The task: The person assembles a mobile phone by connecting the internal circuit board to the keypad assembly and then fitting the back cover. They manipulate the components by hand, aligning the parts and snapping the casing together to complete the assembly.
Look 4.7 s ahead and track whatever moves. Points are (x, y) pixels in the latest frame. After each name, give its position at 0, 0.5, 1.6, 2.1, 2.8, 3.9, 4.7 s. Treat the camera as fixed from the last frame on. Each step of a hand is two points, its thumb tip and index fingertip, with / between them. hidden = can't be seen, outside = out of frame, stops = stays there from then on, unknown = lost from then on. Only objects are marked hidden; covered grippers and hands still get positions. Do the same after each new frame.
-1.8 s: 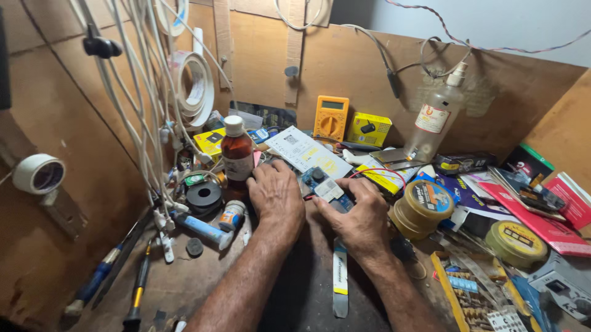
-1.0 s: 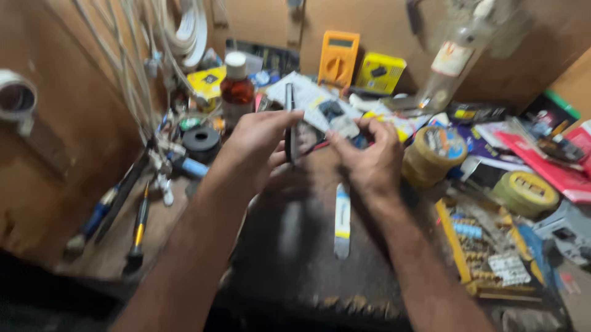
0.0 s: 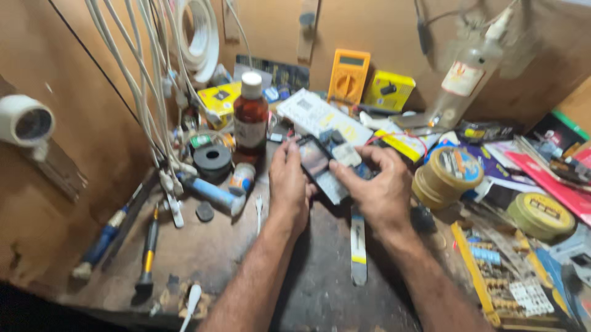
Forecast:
blue phone circuit board with screen: (345, 155) (331, 162) (325, 165) (322, 162) (311, 164) (320, 168) (331, 170)
phone front housing with keypad: (321, 172) (313, 165) (316, 169) (320, 168) (310, 170) (319, 174) (331, 177)
left hand: (294, 144)/(303, 137) (297, 153)/(300, 137) (312, 151)/(308, 140) (300, 152)/(295, 135) (306, 154)/(291, 135) (322, 156)/(314, 136) (328, 160)/(316, 136)
right hand: (334, 165)/(356, 151) (321, 175)/(342, 157) (316, 177)/(333, 158) (359, 156)/(353, 155) (341, 178)/(333, 168) (336, 181)/(335, 179) (345, 163)/(345, 164)

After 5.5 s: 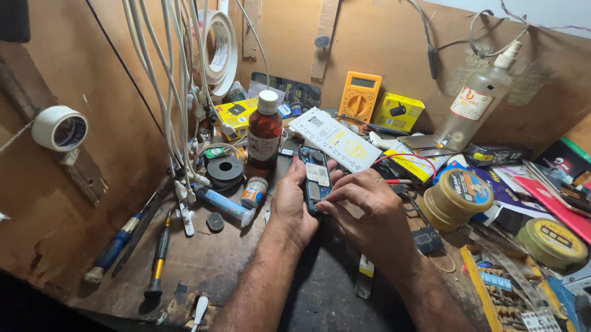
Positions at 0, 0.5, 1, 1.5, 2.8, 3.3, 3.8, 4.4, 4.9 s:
blue phone circuit board with screen: (317, 178) (316, 178) (315, 177) (316, 176) (320, 159) stops
phone front housing with keypad: (315, 183) (315, 182) (313, 182) (316, 181) (319, 164) stops
flat metal pry tool with white and yellow label: (366, 269) (366, 269) (366, 269) (366, 269) (370, 195) (351, 170) (351, 175) (362, 201) (363, 204)
left hand: (295, 161)/(316, 154) (296, 159)/(315, 154) (296, 159)/(313, 155) (293, 163)/(310, 152) (298, 148)/(317, 144) (301, 149)/(318, 143) (299, 150)/(318, 142) (298, 151)/(317, 142) (303, 146)/(316, 138)
right hand: (320, 209)/(329, 200) (317, 214)/(327, 207) (319, 212)/(328, 209) (357, 180)/(358, 180) (358, 155)/(362, 160) (353, 174)/(352, 168) (348, 178)/(349, 170) (347, 180)/(342, 176) (352, 175)/(346, 178)

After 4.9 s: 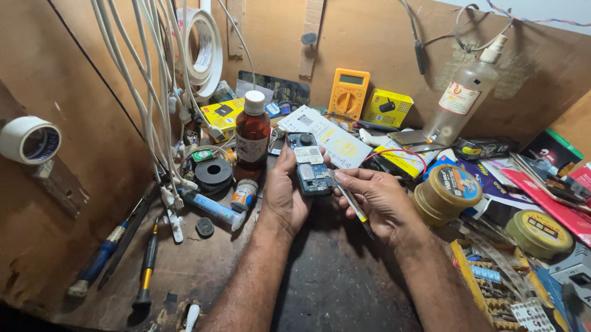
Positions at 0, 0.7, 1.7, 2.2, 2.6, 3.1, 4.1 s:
blue phone circuit board with screen: (309, 160) (307, 161) (323, 176) (333, 183) (338, 188) (325, 177) (320, 182)
phone front housing with keypad: (308, 166) (305, 166) (322, 181) (332, 188) (336, 193) (324, 182) (319, 186)
flat metal pry tool with white and yellow label: (353, 204) (355, 221) stops
left hand: (291, 146)/(304, 137) (289, 145)/(300, 136) (319, 160)/(318, 144) (334, 168)/(329, 144) (341, 174)/(336, 148) (318, 162)/(319, 151) (326, 163)/(318, 151)
right hand: (342, 175)/(336, 177) (330, 172)/(334, 166) (341, 167)/(341, 166) (352, 157)/(345, 162) (354, 156)/(349, 162) (343, 170)/(339, 174) (332, 176)/(331, 178)

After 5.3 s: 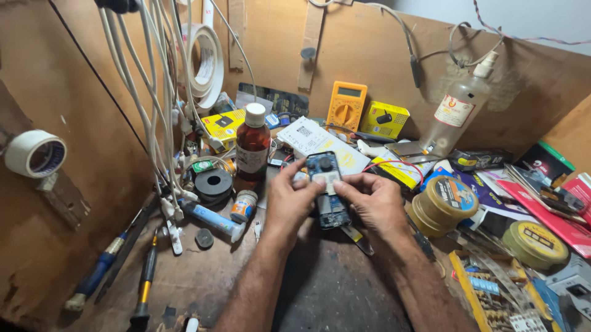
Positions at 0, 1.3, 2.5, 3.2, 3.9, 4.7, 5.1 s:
blue phone circuit board with screen: (328, 188) (318, 179) (301, 171) (305, 175) (309, 174) (350, 158) (348, 159)
phone front housing with keypad: (327, 193) (317, 183) (299, 175) (304, 180) (306, 181) stops
left hand: (324, 182)/(309, 159) (304, 171)/(319, 164) (287, 167)/(294, 153) (294, 171)/(299, 154) (295, 171)/(300, 151) (321, 185)/(311, 163) (313, 176)/(311, 165)
right hand: (339, 185)/(338, 183) (348, 172)/(345, 170) (330, 186)/(328, 180) (332, 190)/(326, 190) (333, 182)/(333, 194) (367, 168)/(365, 160) (365, 169)/(366, 162)

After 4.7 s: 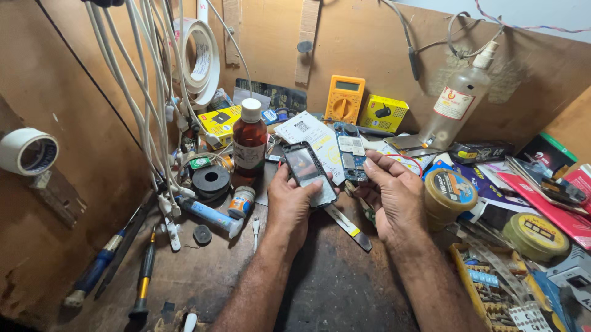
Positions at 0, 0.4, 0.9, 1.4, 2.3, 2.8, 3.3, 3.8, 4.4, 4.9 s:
blue phone circuit board with screen: (351, 152) (349, 154) (348, 155) (328, 164) (415, 135) (438, 134) (460, 127) (415, 132) (353, 154) (338, 163)
phone front housing with keypad: (309, 175) (310, 176) (311, 195) (316, 204) stops
black phone back frame: (418, 242) (418, 242) (418, 242) (418, 242) (418, 242) (425, 244) (410, 200) (347, 148) (331, 172) (327, 175)
left hand: (321, 180)/(312, 158) (314, 171)/(312, 160) (299, 179)/(284, 154) (309, 159)/(298, 144) (373, 200)/(374, 192) (432, 265)/(416, 219) (412, 214)/(391, 195) (328, 130)/(331, 140) (302, 142)/(313, 159) (297, 147)/(313, 162)
right hand: (368, 163)/(366, 154) (367, 164)/(367, 156) (368, 163)/(367, 155) (349, 174)/(349, 166) (423, 138)/(412, 137) (467, 137)/(432, 125) (491, 132)/(457, 117) (437, 129)/(412, 122) (359, 158)/(350, 151) (342, 168)/(337, 156)

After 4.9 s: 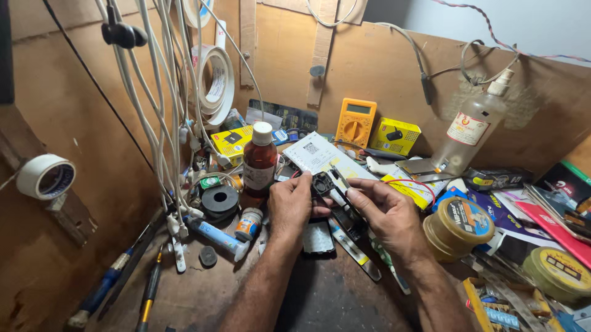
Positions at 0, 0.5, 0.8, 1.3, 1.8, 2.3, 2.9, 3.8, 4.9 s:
blue phone circuit board with screen: (347, 189) (340, 200) (341, 201) (341, 202) (341, 200) (353, 214) (356, 221) (367, 202) (312, 164)
black phone back frame: (336, 201) (333, 205) (334, 206) (336, 207) (337, 206) (351, 219) (354, 226) (366, 207) (311, 169)
left hand: (307, 171)/(323, 186) (307, 173)/(321, 186) (308, 171)/(323, 187) (324, 182)/(323, 178) (333, 184)/(325, 172) (347, 196)/(344, 179) (350, 197)/(347, 188) (367, 223)/(369, 193) (319, 175)/(315, 154)
right hand: (351, 194)/(346, 182) (334, 211)/(340, 189) (334, 211)/(339, 190) (330, 219)/(337, 185) (332, 216)/(344, 176) (356, 194)/(349, 193) (361, 196)/(354, 193) (380, 181)/(378, 180) (326, 221)/(325, 204)

